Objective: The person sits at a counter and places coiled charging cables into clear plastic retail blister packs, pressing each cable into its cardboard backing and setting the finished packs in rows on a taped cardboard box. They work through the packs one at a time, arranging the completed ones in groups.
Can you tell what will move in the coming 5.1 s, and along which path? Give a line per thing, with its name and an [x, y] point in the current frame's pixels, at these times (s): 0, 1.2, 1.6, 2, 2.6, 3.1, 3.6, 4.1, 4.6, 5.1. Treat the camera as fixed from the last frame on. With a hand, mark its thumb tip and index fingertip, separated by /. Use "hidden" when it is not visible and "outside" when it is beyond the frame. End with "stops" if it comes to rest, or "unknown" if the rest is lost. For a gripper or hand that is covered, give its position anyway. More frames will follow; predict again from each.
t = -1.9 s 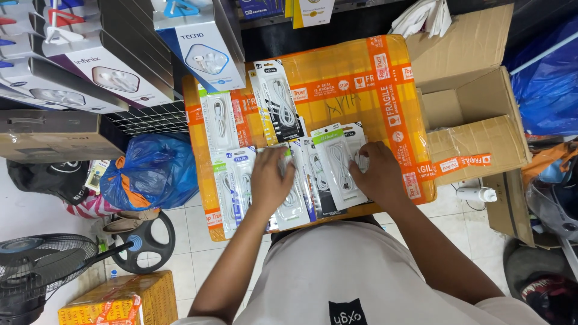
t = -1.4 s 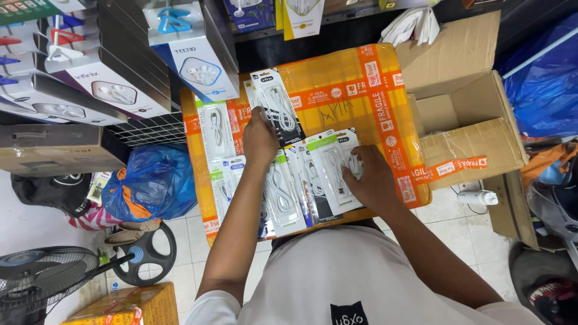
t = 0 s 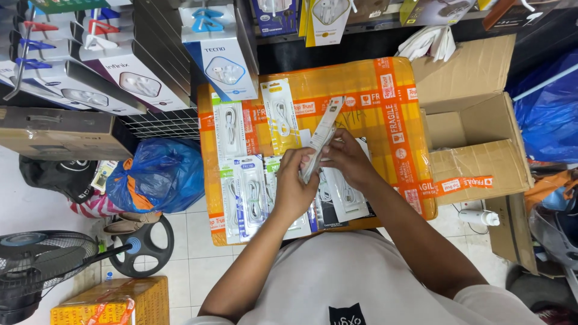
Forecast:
black and white Infinix backing card: [322, 138] [341, 160] [331, 181] [307, 155] [324, 160] [319, 162] [318, 167] [317, 165] [310, 156] [323, 156]
clear blister with coiled white cable: [324, 141] [360, 125] [388, 116] [361, 145] [331, 163] [330, 164] [332, 168] [334, 160] [316, 159] [329, 160]
left hand: [316, 174]/[313, 152] [338, 200]/[330, 175] [323, 222]/[316, 193] [304, 188]/[297, 157] [323, 177]/[319, 158] [327, 188]/[317, 162] [319, 189]/[312, 163] [318, 189]/[311, 163] [311, 181]/[303, 155] [325, 183]/[319, 158]
right hand: [325, 148]/[326, 137] [366, 126]/[362, 117] [403, 116]/[386, 105] [365, 135]/[352, 134] [333, 154]/[345, 136] [325, 162]/[335, 140] [338, 144]/[345, 140] [339, 144]/[344, 136] [328, 186]/[334, 182] [342, 165]/[346, 159]

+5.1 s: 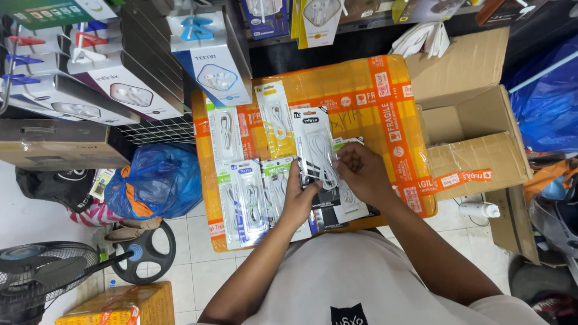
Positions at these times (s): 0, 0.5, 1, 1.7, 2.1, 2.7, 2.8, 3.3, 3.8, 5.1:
black and white Infinix backing card: [316, 156] [356, 159] [394, 165] stops
clear blister with coiled white cable: [322, 160] [356, 160] [392, 167] [393, 159] stops
yellow and white backing card: [275, 118] [275, 118] [275, 118] [275, 118] [275, 118] [275, 117] [275, 116] [285, 103] [295, 141] [317, 163]
clear blister with green-tied white cable: [277, 120] [277, 120] [277, 120] [277, 120] [277, 120] [274, 114] [274, 114] [282, 103] [300, 142] [376, 106]
left hand: [318, 184]/[312, 159] [361, 183]/[353, 155] [368, 205]/[366, 190] [320, 155]/[317, 145] [305, 186]/[303, 173] [268, 213]/[268, 199] [265, 212]/[265, 196] [271, 207]/[270, 191] [293, 169]/[276, 144] [329, 191]/[318, 160]
right hand: [335, 165]/[338, 159] [368, 166]/[373, 161] [406, 163]/[409, 159] [407, 156]/[412, 154] [384, 126]/[394, 122] [262, 126]/[278, 104] [262, 126]/[277, 104] [272, 105]/[278, 95] [299, 146]/[297, 126] [396, 105]/[391, 93]

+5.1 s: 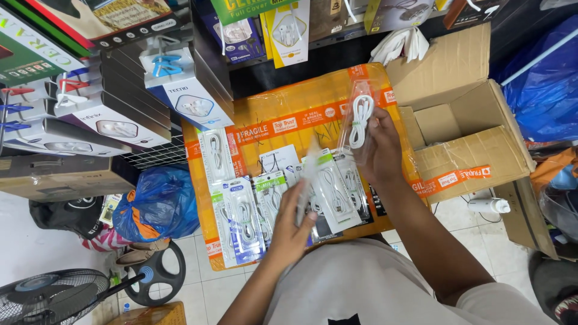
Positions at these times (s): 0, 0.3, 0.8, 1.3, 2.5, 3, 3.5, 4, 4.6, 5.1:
yellow and white backing card: [307, 181] [291, 171] [302, 172] [302, 175] [307, 180] [297, 174] [294, 175] [301, 181] [328, 163] [362, 90]
clear blister with green-tied white cable: [359, 120] [335, 144] [311, 176] [305, 180] [324, 168] [310, 176] [300, 176] [306, 181] [330, 162] [363, 90]
left hand: [314, 211]/[302, 181] [293, 192]/[293, 175] [291, 188]/[299, 176] [304, 194]/[304, 176] [308, 199]/[309, 181] [300, 194]/[299, 178] [297, 195]/[296, 179] [313, 204]/[301, 185] [333, 194]/[318, 169] [341, 232]/[342, 211]
right hand: [373, 122]/[368, 110] [351, 136]/[335, 132] [315, 179]/[320, 157] [311, 185]/[311, 155] [337, 155]/[331, 148] [324, 186]/[326, 177] [306, 201]/[307, 187] [313, 193]/[315, 187] [331, 173]/[336, 159] [360, 96]/[370, 88]

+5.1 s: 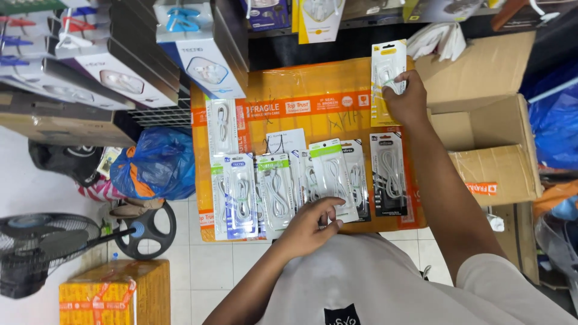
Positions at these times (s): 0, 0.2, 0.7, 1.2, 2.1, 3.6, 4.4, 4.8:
yellow and white backing card: [388, 83] [387, 84] [378, 86] [381, 84] [400, 91] stops
clear blister with green-tied white cable: [389, 83] [385, 85] [377, 87] [381, 85] [400, 91] stops
left hand: [338, 226]/[344, 205] [337, 220]/[340, 201] [346, 220]/[350, 203] [330, 220]/[336, 213] [219, 231]/[230, 223] [403, 194]/[412, 172] [402, 188]/[412, 173] [399, 198]/[406, 184]
right hand: [385, 88]/[398, 82] [380, 94]/[394, 84] [377, 95]/[395, 81] [381, 103]/[399, 86] [316, 41]/[354, 21] [407, 176]/[426, 152] [417, 137]/[431, 130] [394, 115]/[425, 88]

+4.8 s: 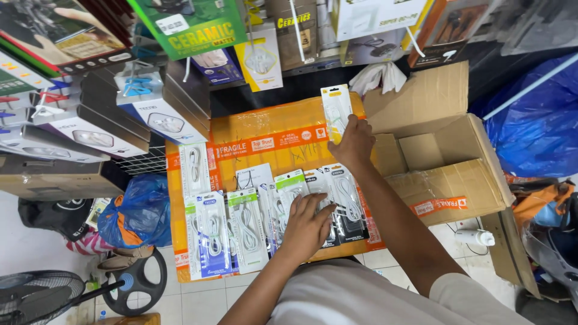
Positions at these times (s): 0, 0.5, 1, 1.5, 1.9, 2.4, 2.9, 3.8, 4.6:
yellow and white backing card: [339, 119] [335, 119] [338, 123] [280, 180] [268, 187] [275, 193] [268, 195] [280, 191] [274, 188]
clear blister with green-tied white cable: [339, 121] [335, 119] [338, 121] [282, 178] [267, 184] [282, 194] [313, 183] [310, 155] [280, 169]
left hand: [329, 221]/[334, 207] [299, 225]/[303, 209] [281, 231]/[286, 213] [274, 196]/[273, 179] [259, 198]/[259, 187] [255, 199]/[267, 185] [256, 200]/[268, 189] [277, 222]/[268, 192] [270, 204]/[268, 184]
right hand: [328, 144]/[350, 118] [324, 143]/[355, 118] [320, 143]/[347, 121] [267, 210]/[274, 177] [266, 209]/[281, 188] [279, 209]/[287, 202] [307, 190]/[300, 177] [299, 163]/[294, 147] [278, 169]/[276, 165]

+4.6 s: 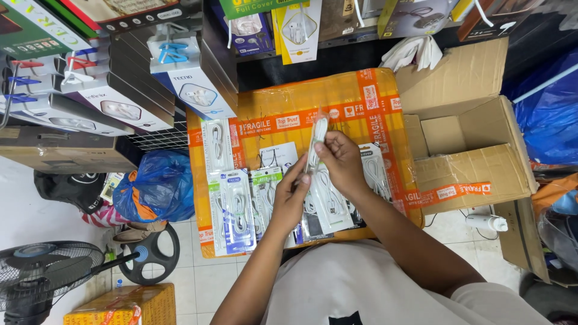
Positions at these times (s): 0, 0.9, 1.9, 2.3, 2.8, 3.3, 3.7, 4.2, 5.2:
black and white Infinix backing card: [377, 179] [377, 179] [377, 179] [377, 179] [377, 179] [377, 179] [370, 182] [375, 179] [294, 167]
clear blister with coiled white cable: [379, 179] [379, 179] [379, 179] [379, 179] [379, 179] [379, 179] [373, 181] [378, 177] [317, 180]
yellow and white backing card: [312, 162] [303, 172] [288, 157] [358, 100] [364, 99] stops
clear blister with green-tied white cable: [318, 143] [309, 146] [292, 157] [359, 101] [364, 99] stops
left hand: [310, 177]/[306, 157] [291, 170]/[309, 162] [272, 158]/[295, 148] [300, 177]/[303, 167] [307, 193]/[309, 184] [328, 199]/[330, 191] [341, 210]/[338, 194] [342, 200]/[338, 181] [304, 191]/[302, 174]
right hand: [320, 142]/[317, 137] [300, 148]/[316, 150] [286, 175]/[303, 164] [351, 115]/[368, 107] [357, 112]/[377, 103] [363, 175]/[381, 164] [362, 173]/[374, 162] [377, 165]/[376, 154] [334, 179]/[319, 176]

